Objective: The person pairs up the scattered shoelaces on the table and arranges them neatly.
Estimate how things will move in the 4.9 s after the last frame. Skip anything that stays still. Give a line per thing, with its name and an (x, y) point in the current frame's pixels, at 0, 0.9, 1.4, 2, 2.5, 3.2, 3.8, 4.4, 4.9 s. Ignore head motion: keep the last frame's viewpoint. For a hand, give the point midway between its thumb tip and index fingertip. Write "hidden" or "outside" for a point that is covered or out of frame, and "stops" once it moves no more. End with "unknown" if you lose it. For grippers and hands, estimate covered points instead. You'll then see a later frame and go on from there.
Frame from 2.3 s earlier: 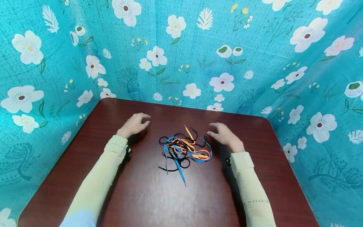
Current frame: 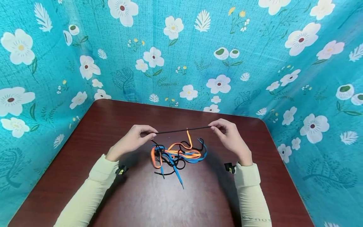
left hand: (159, 135) (145, 137) (139, 132) (126, 123) (115, 120) (108, 120) (104, 120) (102, 122) (98, 121)
right hand: (213, 128) (228, 132) (236, 133) (248, 134) (254, 136) (262, 142) (272, 142) (278, 144) (282, 146)

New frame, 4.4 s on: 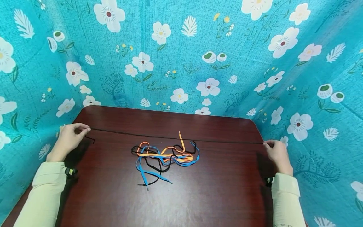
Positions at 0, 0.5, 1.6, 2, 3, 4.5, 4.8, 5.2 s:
black shoelace: (175, 139) (175, 140) (173, 142) (172, 126) (171, 129) (171, 125) stops
left hand: (91, 128) (87, 128) (87, 123) (86, 116) (87, 118) (89, 120) (91, 121) (106, 122)
right hand: (268, 143) (271, 145) (265, 139) (265, 132) (257, 128) (258, 133) (258, 134) (248, 130)

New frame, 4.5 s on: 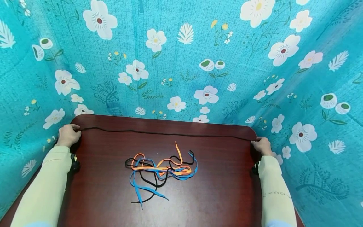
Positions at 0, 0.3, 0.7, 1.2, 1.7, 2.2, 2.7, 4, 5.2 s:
black shoelace: (155, 178) (155, 178) (155, 178) (155, 178) (155, 178) (169, 172) (169, 164) (169, 149) (170, 143)
left hand: (80, 130) (82, 131) (99, 132) (138, 151) (164, 180) (169, 180) (171, 167) (152, 147) (135, 141)
right hand: (258, 141) (259, 142) (248, 138) (208, 145) (175, 170) (177, 169) (174, 161) (190, 149) (213, 140)

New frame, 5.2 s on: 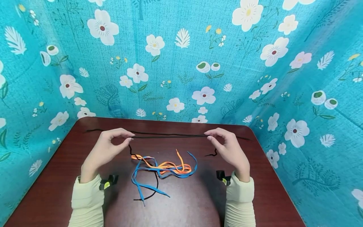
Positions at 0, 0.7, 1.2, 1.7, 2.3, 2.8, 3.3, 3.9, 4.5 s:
left hand: (136, 139) (120, 134) (107, 130) (97, 129) (78, 128) (73, 127) (83, 137) (82, 136) (82, 130)
right hand: (210, 136) (222, 132) (231, 130) (242, 129) (255, 128) (252, 131) (258, 136) (260, 138) (264, 141)

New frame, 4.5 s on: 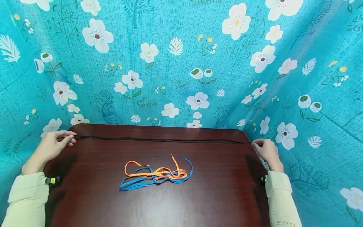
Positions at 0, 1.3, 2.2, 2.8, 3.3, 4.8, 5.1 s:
left hand: (76, 136) (71, 135) (75, 137) (72, 139) (71, 142) (88, 143) (112, 147)
right hand: (256, 144) (266, 142) (260, 148) (256, 147) (255, 146) (244, 139) (230, 137)

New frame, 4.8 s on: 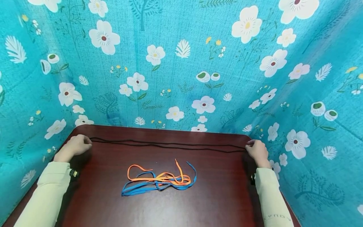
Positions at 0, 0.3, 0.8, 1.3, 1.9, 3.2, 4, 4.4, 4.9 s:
orange shoelace: (169, 174) (169, 174) (169, 174) (169, 174) (169, 173) (170, 163) (173, 153) (173, 150) (174, 147)
left hand: (92, 145) (115, 150) (145, 169) (152, 177) (155, 178) (168, 169) (151, 159) (145, 156) (133, 152)
right hand: (250, 145) (237, 142) (211, 148) (184, 164) (174, 178) (180, 166) (203, 155) (214, 150) (225, 147)

